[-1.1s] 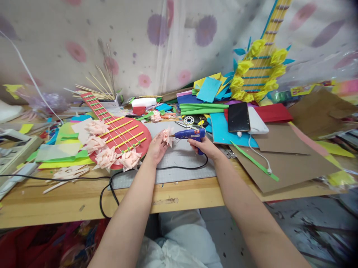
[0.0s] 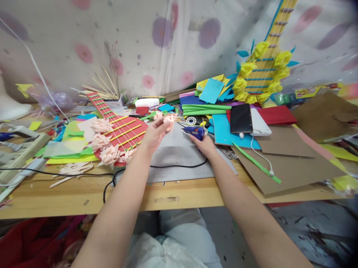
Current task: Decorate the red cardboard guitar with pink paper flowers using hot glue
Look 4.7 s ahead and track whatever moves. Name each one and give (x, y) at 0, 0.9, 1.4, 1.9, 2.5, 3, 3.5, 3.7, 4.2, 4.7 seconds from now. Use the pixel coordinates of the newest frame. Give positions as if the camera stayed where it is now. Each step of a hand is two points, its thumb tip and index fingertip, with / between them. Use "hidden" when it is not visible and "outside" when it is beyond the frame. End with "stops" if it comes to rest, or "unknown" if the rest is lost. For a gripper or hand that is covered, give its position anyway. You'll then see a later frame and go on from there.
pink paper flower: (168, 123) (151, 149) (149, 148) stops
left hand: (170, 122)/(169, 118) (148, 154)/(158, 143) (147, 155)/(155, 146) (150, 149)/(154, 141) (145, 143)/(155, 132) (145, 143)/(153, 134) (144, 144)/(154, 136) (145, 144)/(156, 134) (165, 125)/(163, 116) (163, 117)/(157, 110)

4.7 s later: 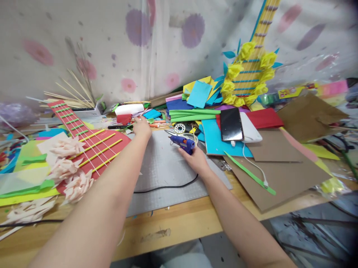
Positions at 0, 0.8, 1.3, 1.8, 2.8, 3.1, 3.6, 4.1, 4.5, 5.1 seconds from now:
blue hot glue gun: (184, 143) (188, 140) (189, 140) (196, 137) (186, 146) (185, 148) (183, 149) stops
pink paper flower: hidden (146, 122) (151, 124) (161, 124) (157, 153) stops
left hand: (149, 126)/(141, 118) (152, 125)/(140, 117) (156, 128)/(147, 123) (161, 120)/(160, 124) (157, 148)/(157, 147) (151, 148)/(156, 144) stops
right hand: (179, 148)/(182, 147) (182, 147)/(185, 147) (183, 145)/(184, 145) (190, 141)/(189, 144) (178, 150)/(180, 154) (178, 152)/(180, 156) (176, 155)/(179, 158) stops

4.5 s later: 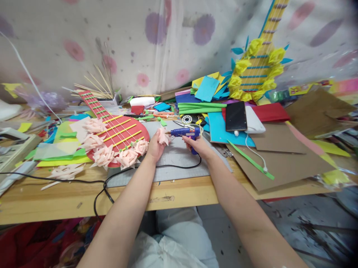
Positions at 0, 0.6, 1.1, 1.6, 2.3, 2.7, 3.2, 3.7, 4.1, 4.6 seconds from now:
blue hot glue gun: (189, 132) (188, 133) (188, 133) (189, 132) (189, 133) (191, 132) (188, 134) (190, 133) (204, 124) (204, 123)
pink paper flower: (164, 136) (163, 136) (163, 136) (163, 137) (163, 136) (163, 136) (164, 137) (165, 138) (165, 130) (149, 116)
left hand: (160, 128)/(166, 128) (160, 130)/(166, 129) (161, 128)/(167, 129) (161, 129)/(166, 129) (160, 129)/(166, 129) (159, 129)/(165, 129) (161, 129)/(166, 130) (162, 130)/(167, 130) (155, 122)/(167, 122) (148, 110)/(147, 108)
right hand: (182, 137)/(186, 142) (181, 137)/(187, 143) (181, 138)/(187, 144) (182, 137)/(188, 143) (182, 138)/(188, 144) (184, 137)/(189, 143) (182, 139)/(188, 145) (183, 137)/(186, 142) (205, 123)/(199, 131) (205, 123)/(199, 130)

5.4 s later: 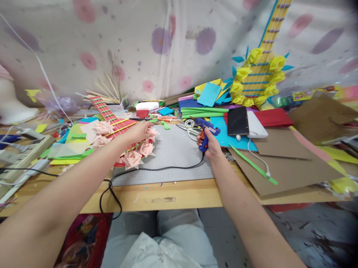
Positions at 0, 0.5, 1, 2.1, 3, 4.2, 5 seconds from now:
blue hot glue gun: (206, 127) (206, 128) (205, 128) (205, 129) (195, 134) stops
left hand: (153, 134)/(153, 127) (152, 137)/(152, 131) (148, 127)/(150, 126) (140, 135)/(149, 133) (141, 134)/(147, 136) (98, 115)/(101, 100) (74, 125)/(70, 122)
right hand: (206, 126)/(200, 134) (206, 127)/(200, 134) (205, 127)/(201, 134) (204, 127)/(200, 134) (189, 136)/(190, 142) (188, 139)/(192, 140) (190, 137)/(198, 131)

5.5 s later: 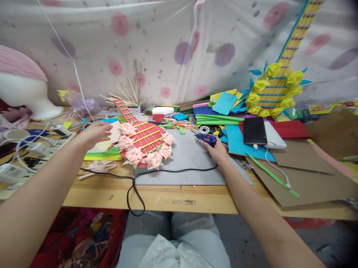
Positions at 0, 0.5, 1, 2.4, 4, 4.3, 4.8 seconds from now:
pink paper flower: (165, 151) (165, 151) (165, 151) (151, 169) (162, 124) stops
pink paper flower: (167, 138) (167, 138) (167, 138) (164, 154) (173, 120) (171, 122) (171, 121)
red cardboard guitar: (143, 136) (143, 136) (143, 136) (141, 136) (165, 98) (163, 100) (162, 100)
white roll: (163, 111) (163, 111) (163, 111) (163, 111) (136, 131) stops
left hand: (116, 127)/(113, 127) (117, 128)/(113, 130) (120, 135)/(118, 140) (113, 151)/(108, 140) (142, 143)/(141, 138) stops
right hand: (204, 142)/(209, 137) (200, 139)/(205, 131) (185, 130)/(184, 129) (164, 137)/(164, 134) (179, 106)/(177, 105) (177, 108)/(175, 106) (176, 107)/(174, 106)

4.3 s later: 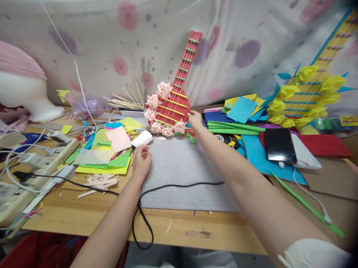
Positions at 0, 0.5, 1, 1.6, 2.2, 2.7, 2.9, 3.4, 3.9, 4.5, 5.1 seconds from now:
pink paper square: (119, 139) (119, 139) (119, 139) (119, 139) (119, 139) (119, 139) (121, 138) (119, 136) (119, 124) (180, 161) (176, 158)
left hand: (148, 153)/(148, 148) (147, 154)/(148, 149) (147, 154)/(148, 148) (139, 153)/(140, 146) (137, 146)/(138, 152) (122, 146)/(119, 143) (126, 150)/(125, 143) (127, 147)/(125, 146) (126, 129)/(122, 121) (172, 156)/(170, 148) (172, 155)/(166, 149)
right hand: (187, 113)/(185, 111) (187, 113)/(184, 110) (188, 112)/(187, 108) (184, 137)/(185, 141) (195, 158)/(192, 160) (196, 160)/(196, 154) (196, 160)/(196, 154) (196, 160)/(195, 155) (196, 160)/(195, 155) (192, 160)/(193, 155) (183, 164)/(186, 151)

